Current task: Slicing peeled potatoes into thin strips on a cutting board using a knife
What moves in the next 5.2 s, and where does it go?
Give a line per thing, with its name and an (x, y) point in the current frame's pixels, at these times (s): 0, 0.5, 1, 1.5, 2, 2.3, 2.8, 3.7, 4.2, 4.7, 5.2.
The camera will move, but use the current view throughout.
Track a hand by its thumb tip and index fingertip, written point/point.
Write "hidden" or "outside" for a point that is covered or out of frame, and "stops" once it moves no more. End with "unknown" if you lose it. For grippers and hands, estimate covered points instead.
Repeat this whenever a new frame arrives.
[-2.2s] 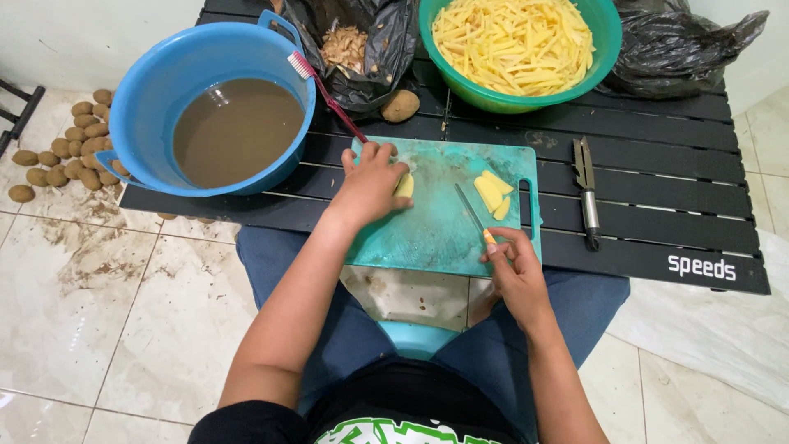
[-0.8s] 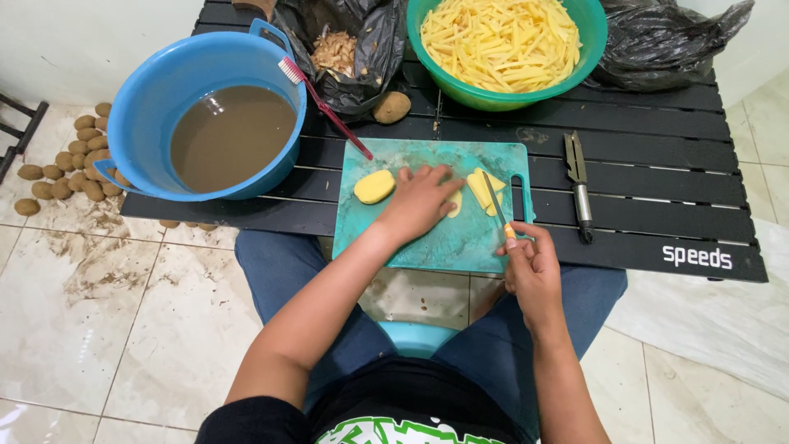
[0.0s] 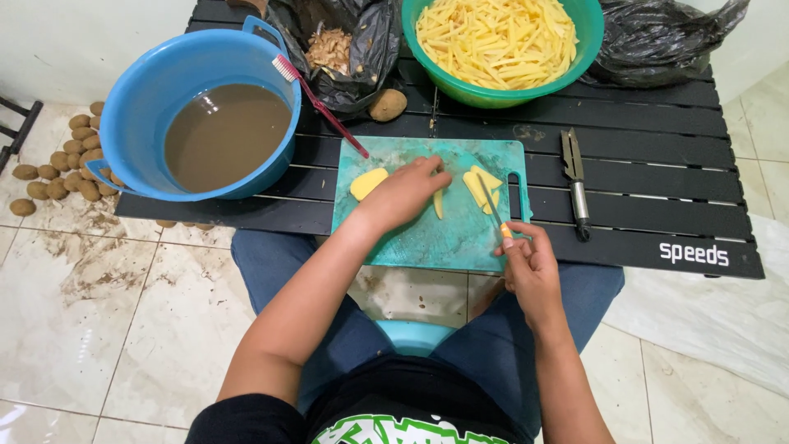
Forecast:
orange-handled knife: (498, 217) (468, 214) (462, 193) (480, 227) (460, 194) (461, 203) (485, 232) (477, 236) (453, 199) (461, 218) (510, 217)
left hand: (428, 189)/(442, 186) (432, 214)/(431, 200) (440, 211)/(440, 199) (442, 211)/(439, 198) (442, 212)/(436, 198) (443, 211)/(437, 198) (438, 209)/(435, 197) (438, 207)/(432, 197) (433, 203)/(432, 199) (435, 202)/(432, 196) (433, 199)/(433, 193)
right hand: (510, 241)/(507, 226) (483, 231)/(478, 218) (470, 203)/(465, 198) (496, 243)/(487, 237) (469, 207)/(464, 200) (472, 213)/(468, 209) (502, 246)/(496, 239) (490, 252)/(486, 246) (466, 207)/(458, 201) (472, 234)/(467, 223) (534, 216)/(524, 217)

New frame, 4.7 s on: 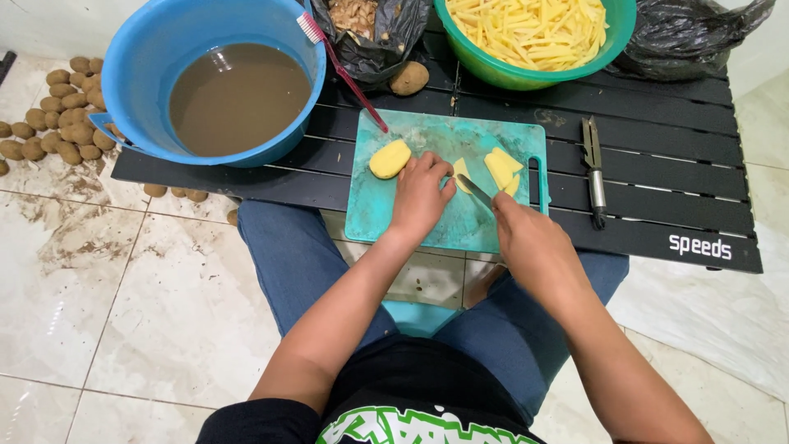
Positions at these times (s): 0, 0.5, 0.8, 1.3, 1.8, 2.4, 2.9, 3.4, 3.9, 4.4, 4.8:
orange-handled knife: (487, 200) (532, 202) (514, 201) (508, 202) (502, 189) (513, 185) (511, 184) (509, 184) (525, 174) (525, 175) (548, 167)
thin potato slice: (461, 175) (464, 175) (464, 175) (465, 174) (479, 72) (525, 33) hidden hidden hidden hidden hidden
left hand: (452, 184)/(450, 177) (450, 181)/(451, 174) (451, 182)/(451, 178) (461, 173)/(457, 157) (496, 42)/(502, 53) (541, 32)/(540, 22) (529, 48)/(525, 51) (502, 64)/(502, 69) outside (507, 54)/(514, 56) (551, 6)/(549, 1)
right hand: (499, 216)/(491, 205) (558, 202)/(546, 203) (533, 199)/(522, 194) (530, 203)/(517, 197) (526, 196)/(515, 186) (537, 197)/(520, 187) (538, 193)/(523, 187) (534, 194)/(522, 185) (548, 191)/(536, 181) (546, 191)/(536, 181) (564, 188)/(557, 177)

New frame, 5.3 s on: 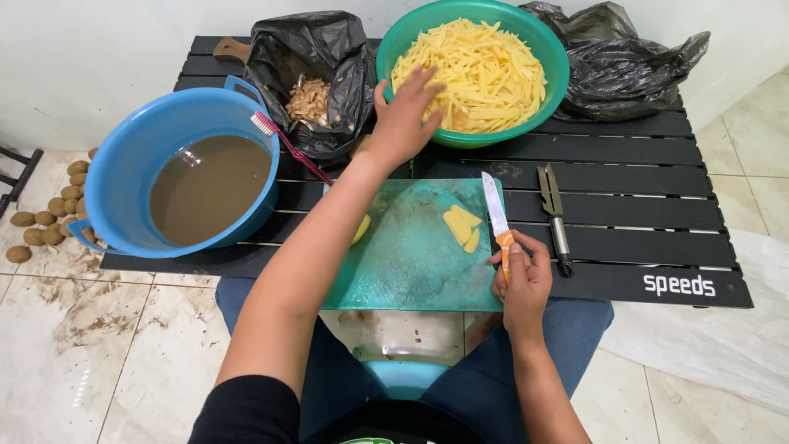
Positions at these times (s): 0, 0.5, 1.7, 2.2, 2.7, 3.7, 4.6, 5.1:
orange-handled knife: (501, 224) (508, 223) (460, 244) (457, 260) (453, 249) (465, 291) (442, 263) (450, 263)
thin potato slice: (459, 226) (461, 226) (427, 231) (427, 234) stops
left hand: (439, 109)/(444, 89) (457, 225)/(469, 214) (431, 247)/(429, 232) (428, 250)/(426, 240) (424, 254)/(421, 238) (425, 254)/(421, 238) (424, 250)/(418, 239) (419, 247)/(417, 239)
right hand: (519, 247)/(512, 235) (525, 245)/(520, 233) (471, 253)/(465, 243) (462, 275)/(454, 263) (464, 263)/(457, 251) (481, 315)/(475, 303) (453, 282)/(449, 273) (464, 282)/(462, 270)

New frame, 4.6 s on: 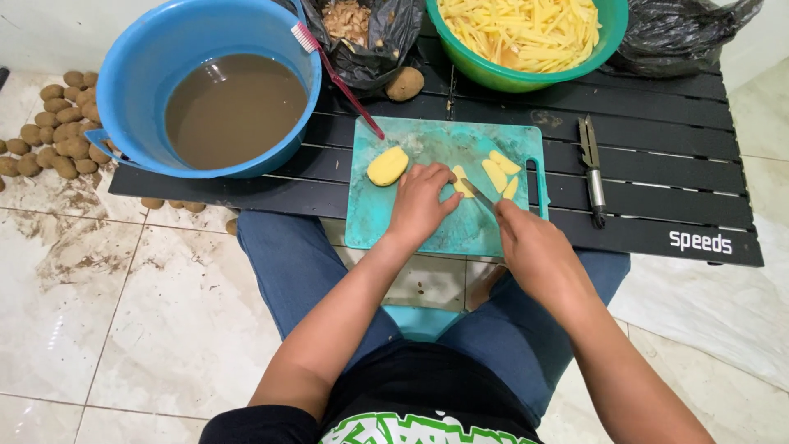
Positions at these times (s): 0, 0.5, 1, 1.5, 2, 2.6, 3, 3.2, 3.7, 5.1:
orange-handled knife: (489, 206) (502, 205) (481, 194) (497, 224) (522, 206) (504, 208) (505, 197) (503, 198) (508, 195) (502, 202)
thin potato slice: (461, 181) (462, 183) (462, 183) (462, 181) (464, 181) (454, 187) (459, 101) (479, 49) (507, 26) hidden
heap of potato strips: (518, 31) (518, 31) (518, 31) (518, 31) (518, 31) (518, 31) (518, 31) (518, 31) (518, 31) (526, 6)
left hand: (460, 196)/(453, 184) (454, 193)/(452, 185) (455, 193)/(449, 185) (455, 194)/(447, 187) (452, 190)/(449, 187) (469, 194)/(458, 185) (477, 98)/(479, 102) (497, 26)/(499, 28) (527, 14)/(528, 9) outside
right hand: (502, 224)/(495, 216) (518, 223)/(512, 213) (492, 210)/(483, 201) (511, 246)/(501, 232) (549, 207)/(539, 200) (525, 208)/(514, 203) (531, 207)/(521, 198) (528, 209)/(518, 200) (533, 209)/(518, 199) (525, 214)/(512, 206)

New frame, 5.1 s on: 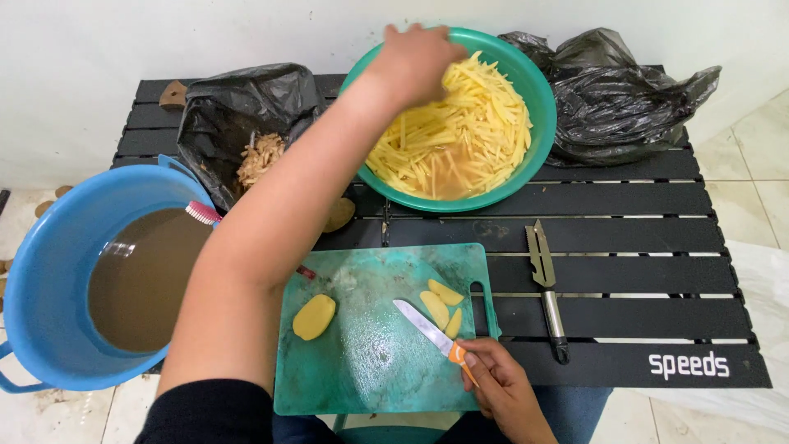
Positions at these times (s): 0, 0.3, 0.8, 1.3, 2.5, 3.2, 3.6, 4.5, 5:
orange-handled knife: (444, 343) (443, 343) (445, 345) (445, 345) (449, 344) (446, 343) (447, 341) (446, 341) (474, 323)
left hand: (445, 97)/(466, 57) (439, 182)/(478, 173) (464, 186)/(483, 167) (455, 177)/(480, 166) (456, 113)/(430, 67) (431, 122)/(431, 94) (459, 72)/(474, 60) (416, 76)/(409, 86) (429, 211)/(424, 204)
right hand: (469, 360)/(456, 346) (469, 360)/(455, 346) (471, 362)/(455, 348) (472, 361)/(456, 348) (475, 360)/(459, 347) (472, 360)/(457, 347) (473, 358)/(458, 343) (469, 355)/(457, 344) (496, 350)/(490, 332)

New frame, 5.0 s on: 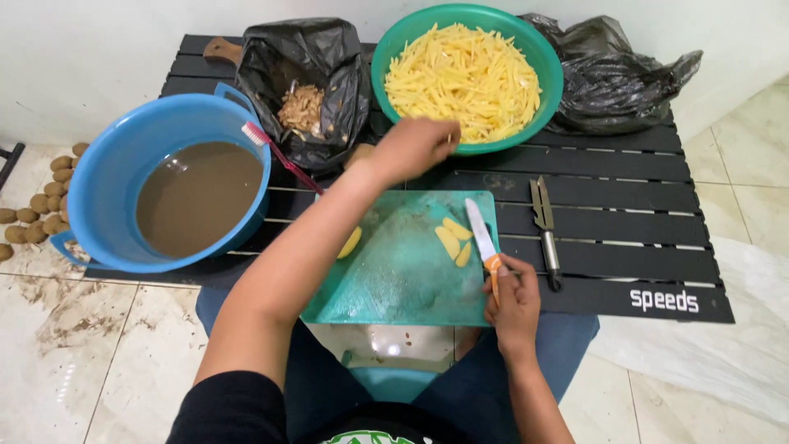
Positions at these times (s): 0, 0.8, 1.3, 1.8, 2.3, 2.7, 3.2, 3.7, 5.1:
orange-handled knife: (486, 249) (490, 254) (453, 255) (433, 250) (436, 254) (435, 250) (437, 277) (444, 268) (428, 257)
thin potato slice: (448, 242) (439, 238) (412, 252) (420, 248) stops
left hand: (454, 147)/(450, 142) (432, 242)/(442, 238) (410, 279)/(410, 257) (420, 268)/(414, 248) (420, 267)/(410, 244) (421, 266)/(410, 244) (421, 265)/(411, 243) (419, 263)/(411, 245) (416, 262)/(411, 250)
right hand: (505, 270)/(499, 257) (507, 274)/(501, 261) (469, 276)/(466, 262) (437, 263)/(433, 250) (445, 269)/(440, 257) (439, 261)/(436, 255) (450, 297)/(444, 285) (454, 284)/(453, 274) (435, 271)/(433, 261)

